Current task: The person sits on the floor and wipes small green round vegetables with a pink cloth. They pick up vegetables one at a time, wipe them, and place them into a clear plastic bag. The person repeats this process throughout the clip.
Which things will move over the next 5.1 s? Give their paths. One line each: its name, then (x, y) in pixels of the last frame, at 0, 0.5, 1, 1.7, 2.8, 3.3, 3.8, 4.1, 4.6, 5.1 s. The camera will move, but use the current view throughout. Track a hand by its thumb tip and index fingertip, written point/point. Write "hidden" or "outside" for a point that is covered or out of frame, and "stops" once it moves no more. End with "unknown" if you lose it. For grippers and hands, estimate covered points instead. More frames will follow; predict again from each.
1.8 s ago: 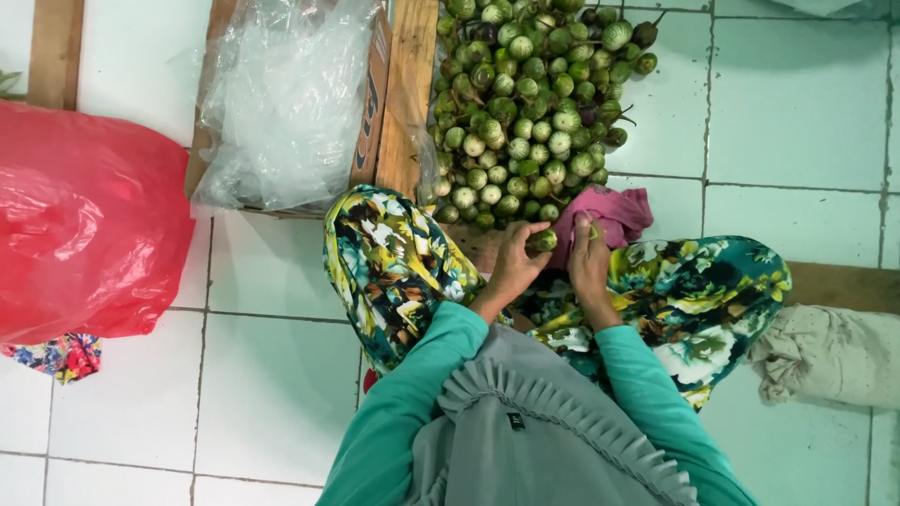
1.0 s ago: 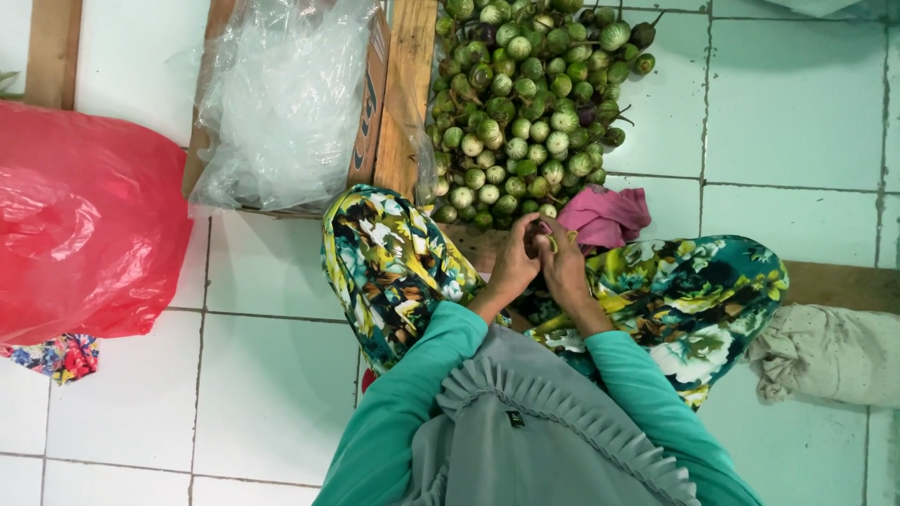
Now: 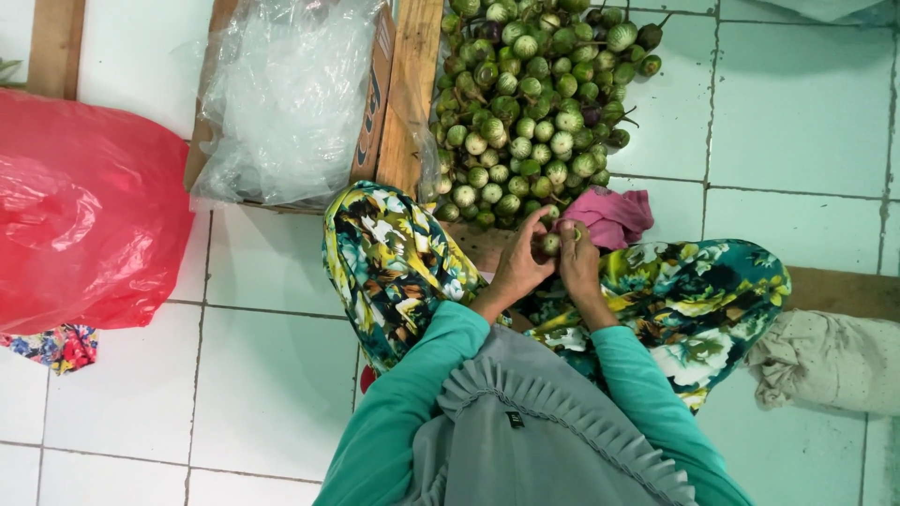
small knife with yellow-green handle: (577, 235) (562, 238) (559, 240) (556, 244) (578, 238) (571, 243) (556, 245) (550, 252) (556, 247) (559, 247)
left hand: (556, 259)/(549, 210) (551, 255)/(542, 206) (550, 251)/(547, 207) (551, 248)/(542, 221) (551, 248)/(547, 220) (557, 244)/(545, 226) (556, 244)/(548, 230) (555, 247)/(547, 237) (556, 244)/(548, 226) (555, 248)/(550, 236)
right hand: (567, 222)/(564, 221) (553, 229)/(552, 218) (545, 226)/(545, 211) (541, 236)/(541, 223) (560, 226)/(558, 216) (552, 230)/(549, 222) (544, 240)/(544, 227) stops

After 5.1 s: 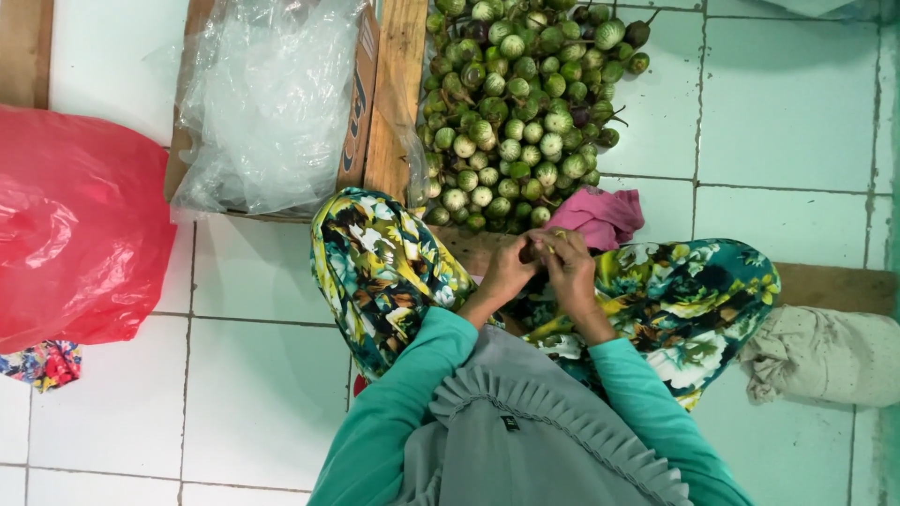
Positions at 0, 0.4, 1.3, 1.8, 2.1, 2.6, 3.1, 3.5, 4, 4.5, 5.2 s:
small round green eggplant: (530, 250) (530, 249) (542, 241) (536, 240) (541, 239) (541, 239) (540, 240) (530, 243) (532, 238) (540, 234) (535, 242)
small knife with yellow-green handle: (551, 250) (552, 248) (567, 240) (561, 244) (574, 234) (574, 233) (573, 237) (555, 246) (551, 247) (571, 234) (551, 252)
left hand: (548, 251)/(543, 238) (550, 258)/(539, 236) (550, 249)/(543, 222) (542, 242)/(531, 230) (554, 251)/(545, 225) (550, 253)/(533, 231) (550, 253)/(540, 228) (546, 252)/(529, 236) (544, 235)/(539, 219) (536, 230)/(541, 235) (533, 228)/(536, 223)
right hand: (535, 244)/(534, 231) (542, 241)/(539, 227) (552, 234)/(553, 219) (547, 237)/(545, 225) (558, 227)/(556, 216) (560, 225)/(557, 214) (556, 232)/(553, 221) (542, 238)/(542, 225) (538, 237)/(535, 224) (561, 224)/(557, 212) (541, 241)/(537, 227)

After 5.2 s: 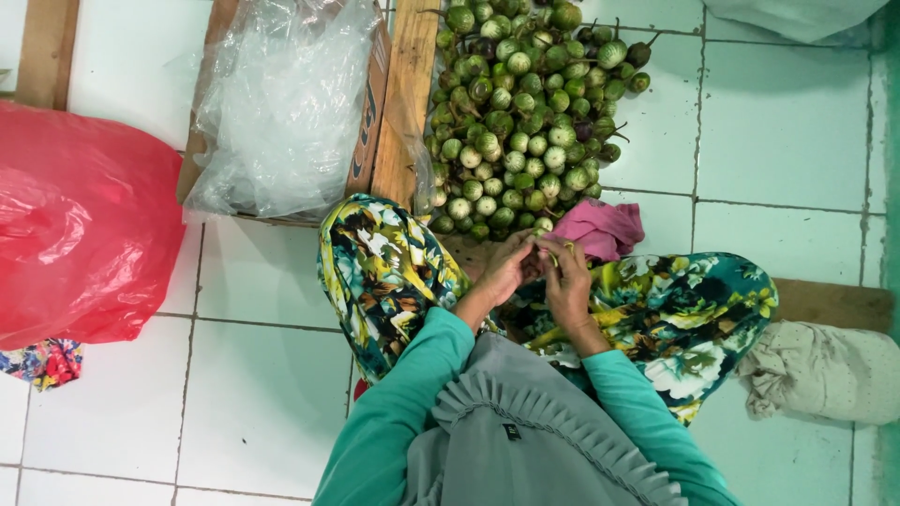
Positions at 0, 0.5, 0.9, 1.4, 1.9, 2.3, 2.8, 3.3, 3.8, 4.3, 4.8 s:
small round green eggplant: (536, 253) (536, 245) (531, 244) (537, 250) (531, 251) (477, 241) (487, 223) hidden hidden hidden hidden
small clear plastic bag: (413, 163) (413, 163) (413, 163) (413, 163) (424, 166) (451, 177) (477, 209) (462, 224) (412, 160) (392, 124) (392, 124)
small knife with yellow-green handle: (553, 260) (562, 254) (570, 252) (581, 250) (581, 250) (581, 250) (581, 250) hidden hidden hidden (567, 270)
left hand: (534, 239)/(537, 234) (546, 253)/(532, 238) (542, 253)/(523, 233) (460, 229)/(461, 180) (432, 186)/(428, 157) (482, 197)/(480, 171) (470, 208)/(481, 179) (445, 207)/(465, 166) (389, 146)/(374, 123) (525, 222)/(530, 213) (541, 243)/(541, 223)
right hand: (542, 251)/(538, 238) (550, 246)/(544, 236) (562, 237)/(557, 226) (541, 249)/(540, 230) (525, 264)/(533, 231) (475, 257)/(482, 220) (481, 234)/(485, 207) (469, 228)/(471, 222) (532, 209)/(527, 197) (568, 262)/(559, 239) (573, 248)/(581, 241)

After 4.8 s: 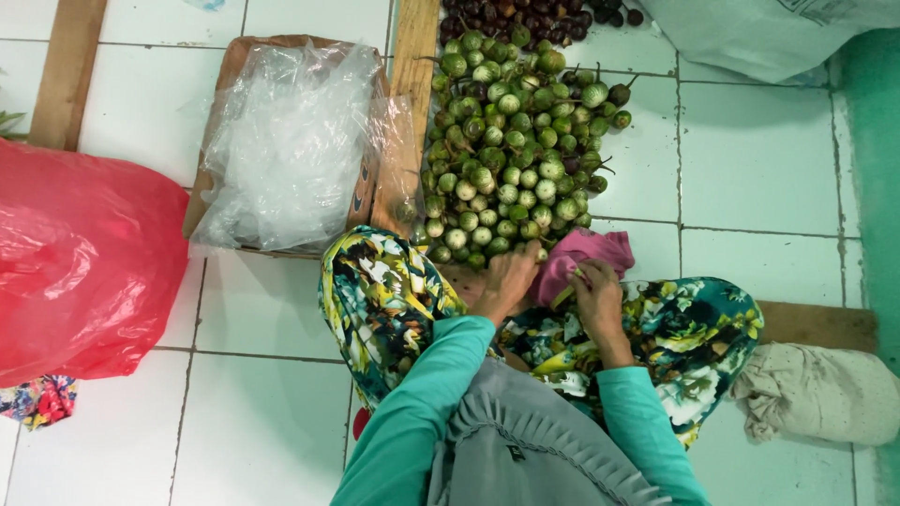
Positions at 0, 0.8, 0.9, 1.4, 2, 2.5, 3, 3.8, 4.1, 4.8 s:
small round green eggplant: (540, 254) (524, 272) (521, 271) (516, 271) (532, 272) (536, 261) (537, 279) (538, 280) (536, 276) (537, 267)
left hand: (537, 268)/(537, 249) (542, 278)/(528, 271) (533, 275)/(523, 266) (534, 271)/(522, 263) (540, 280)/(531, 261) (541, 271)/(527, 251) (539, 269)/(535, 272) (537, 268)/(542, 269) (537, 265)/(539, 268) (535, 263)/(534, 257)
right hand: (569, 272)/(575, 265) (529, 272)/(535, 258) (528, 272)/(534, 256) (527, 273)/(532, 260) (545, 261)/(544, 258) (569, 258)/(568, 256) (546, 261)/(543, 255) (543, 268)/(542, 258) (548, 261)/(545, 254) (571, 257)/(572, 250)

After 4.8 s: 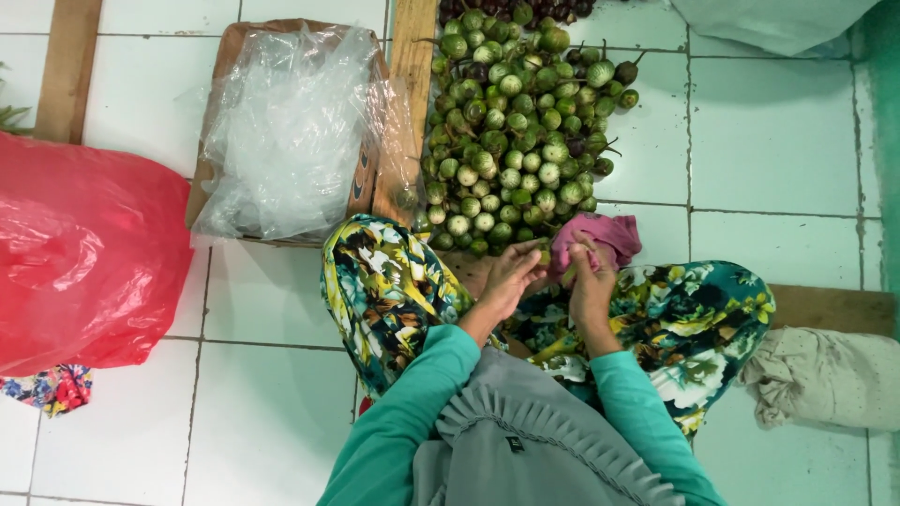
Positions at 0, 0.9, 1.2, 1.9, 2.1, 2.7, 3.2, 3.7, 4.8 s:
small round green eggplant: (541, 256) (541, 268) (533, 267) (534, 267) (536, 265) (529, 271) (532, 255) (535, 261) hidden
left hand: (539, 251)/(538, 245) (542, 277)/(539, 239) (543, 275)/(535, 238) (541, 274)/(529, 237) (544, 272)/(531, 237) (532, 279)/(526, 239) (540, 264)/(530, 239) (541, 266)/(529, 252) (525, 258)/(534, 263)
right hand: (576, 245)/(577, 238) (545, 243)/(549, 248) (544, 251)/(547, 251) (542, 252)/(546, 253) (546, 254)/(550, 253) (523, 266)/(525, 260) (569, 241)/(566, 247) (545, 244)/(545, 240) (519, 258)/(517, 240)

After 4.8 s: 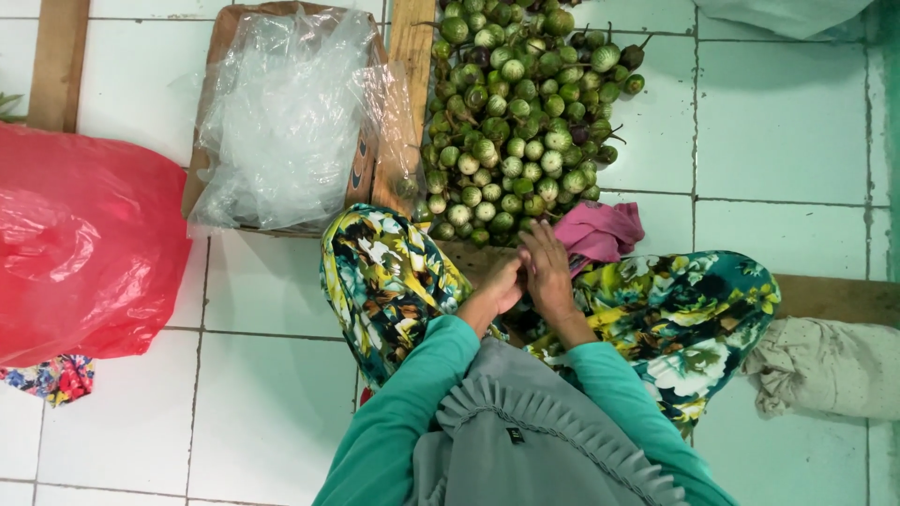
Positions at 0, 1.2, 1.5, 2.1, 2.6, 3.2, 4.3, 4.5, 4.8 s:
small round green eggplant: hidden hidden (539, 250) (539, 252) (538, 255) (535, 256) (509, 220) (515, 230) (516, 224)
small clear plastic bag: (392, 134) (392, 134) (392, 134) (392, 134) (392, 134) (392, 134) (386, 142) (391, 140) (398, 153)
small knife with yellow-green handle: hidden hidden hidden hidden hidden (584, 227) (584, 258) (584, 258) hidden
left hand: (528, 249)/(536, 254) (541, 250)/(544, 244) (533, 242)/(538, 242) (530, 247)/(539, 249) (542, 238)/(548, 232) (546, 261)/(541, 239) (386, 105)/(375, 73) (373, 97)/(370, 50) (408, 112)/(410, 104)
right hand: (522, 249)/(520, 231) (548, 237)/(545, 231) (579, 229)/(569, 224) (529, 250)/(530, 232) (559, 233)/(567, 209) (556, 235)/(589, 208) (503, 205)/(498, 202) (509, 215)/(505, 215) (515, 209)/(509, 208)

